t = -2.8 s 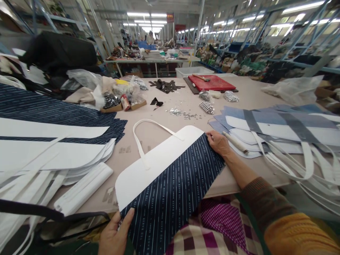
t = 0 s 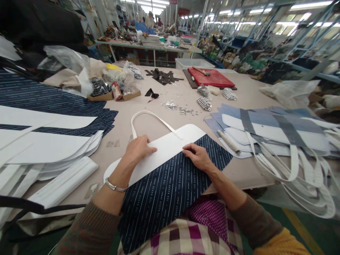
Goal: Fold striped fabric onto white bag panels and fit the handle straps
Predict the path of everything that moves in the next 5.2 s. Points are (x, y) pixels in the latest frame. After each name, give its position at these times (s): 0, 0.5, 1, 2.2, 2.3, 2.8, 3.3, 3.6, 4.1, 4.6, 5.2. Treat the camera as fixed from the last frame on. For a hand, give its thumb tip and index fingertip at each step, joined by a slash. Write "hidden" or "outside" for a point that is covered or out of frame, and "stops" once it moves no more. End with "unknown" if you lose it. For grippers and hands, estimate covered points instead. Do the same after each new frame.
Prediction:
white bag panel with striped fabric and handle: (166, 169) (169, 170) (170, 169) (174, 181) (172, 184) (171, 188) (170, 190) (170, 190) (171, 179) (166, 154) (157, 166)
left hand: (154, 148)/(149, 143) (157, 149)/(155, 146) (160, 144)/(156, 143) (170, 158)/(169, 155) (170, 161)/(171, 158) (172, 163)/(174, 163) (173, 164)/(174, 165) (175, 163)/(175, 165) (173, 158)/(171, 158) (165, 155)/(165, 158) (170, 173)/(173, 167)
right hand: (184, 151)/(183, 150) (179, 158)/(176, 158) (178, 159)/(176, 159) (185, 168)/(183, 168) (184, 170)/(182, 170) (182, 173)/(179, 174) (181, 174)/(179, 175) (180, 175)/(182, 176) (179, 168)/(182, 167) (214, 143)/(213, 144) (192, 119)/(194, 116)

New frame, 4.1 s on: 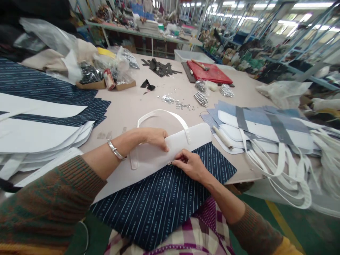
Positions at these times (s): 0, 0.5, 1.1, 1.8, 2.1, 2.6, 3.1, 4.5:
white bag panel with striped fabric and handle: (165, 172) (160, 147) (151, 159) (151, 161) (150, 159) stops
small metal washer: hidden hidden hidden (190, 108) (174, 123) (162, 142) hidden (156, 143)
left hand: (168, 152)/(166, 151) (159, 148)/(159, 151) (163, 167)/(167, 160) (167, 168)/(169, 161) (168, 168)/(169, 161) (174, 179)/(174, 180) (112, 203)/(119, 204) (151, 153)/(155, 148)
right hand: (173, 162)/(176, 161) (209, 138)/(208, 139) (189, 114)/(191, 110) (186, 111)/(188, 108) (172, 121)/(173, 126) (163, 142)/(164, 145) (162, 143)/(162, 146) (159, 142)/(158, 145)

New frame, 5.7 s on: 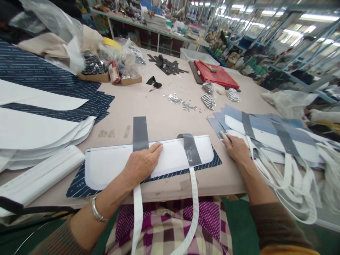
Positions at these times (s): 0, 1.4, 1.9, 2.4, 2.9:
white bag panel with striped fabric and handle: (157, 159) (150, 162) (152, 162) (149, 162) (148, 161)
pale-handled hand tool: (226, 139) (173, 141) (170, 140) (163, 135) (146, 133)
right hand: (222, 140)/(225, 137) (188, 122)/(186, 127) (188, 115)/(183, 125) (169, 122)/(166, 131) (137, 120)/(141, 131)

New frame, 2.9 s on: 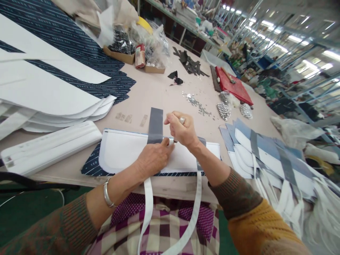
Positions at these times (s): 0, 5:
white bag panel with striped fabric and handle: (159, 154) (279, 163)
white bag panel with striped fabric and handle: (58, 46) (3, 15)
left hand: (167, 152)/(172, 147) (28, 69)/(7, 58)

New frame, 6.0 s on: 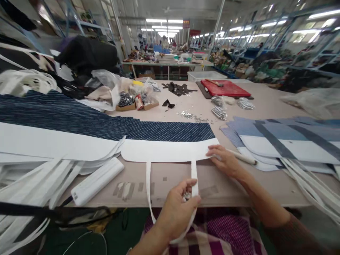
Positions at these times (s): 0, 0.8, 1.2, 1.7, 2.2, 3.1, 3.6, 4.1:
white bag panel with striped fabric and handle: (167, 142) (177, 148) (177, 148) (177, 148) (178, 144) (182, 150) (194, 177) (199, 182)
small metal snap fastener: hidden (187, 184) hidden hidden hidden hidden hidden (214, 167)
left hand: (198, 197)/(199, 184) (186, 185)/(193, 189) (183, 183)/(189, 191) (182, 176)/(188, 181) (171, 151)/(173, 149) (174, 142)/(167, 138) (186, 149)/(175, 141) (201, 166)/(191, 159)
right hand: (212, 157)/(207, 157) (194, 187)/(188, 185) (191, 184)/(188, 185) (189, 176)/(184, 175) (188, 162)/(187, 163) (216, 238)/(213, 241) (249, 229)/(252, 239) (216, 169)/(214, 169)

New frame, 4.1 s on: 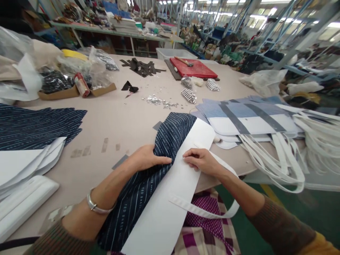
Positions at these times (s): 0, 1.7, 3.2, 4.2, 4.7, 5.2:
white bag panel with striped fabric and handle: (167, 177) (168, 173) (165, 175) (151, 156) (162, 166) (164, 174)
small metal snap fastener: (183, 157) (177, 159) (173, 161) hidden hidden hidden
right hand: (184, 159)/(183, 159) (178, 159)/(176, 159) (175, 162)/(179, 162) (195, 190)/(187, 188) (188, 146)/(183, 147) (179, 114)/(180, 109)

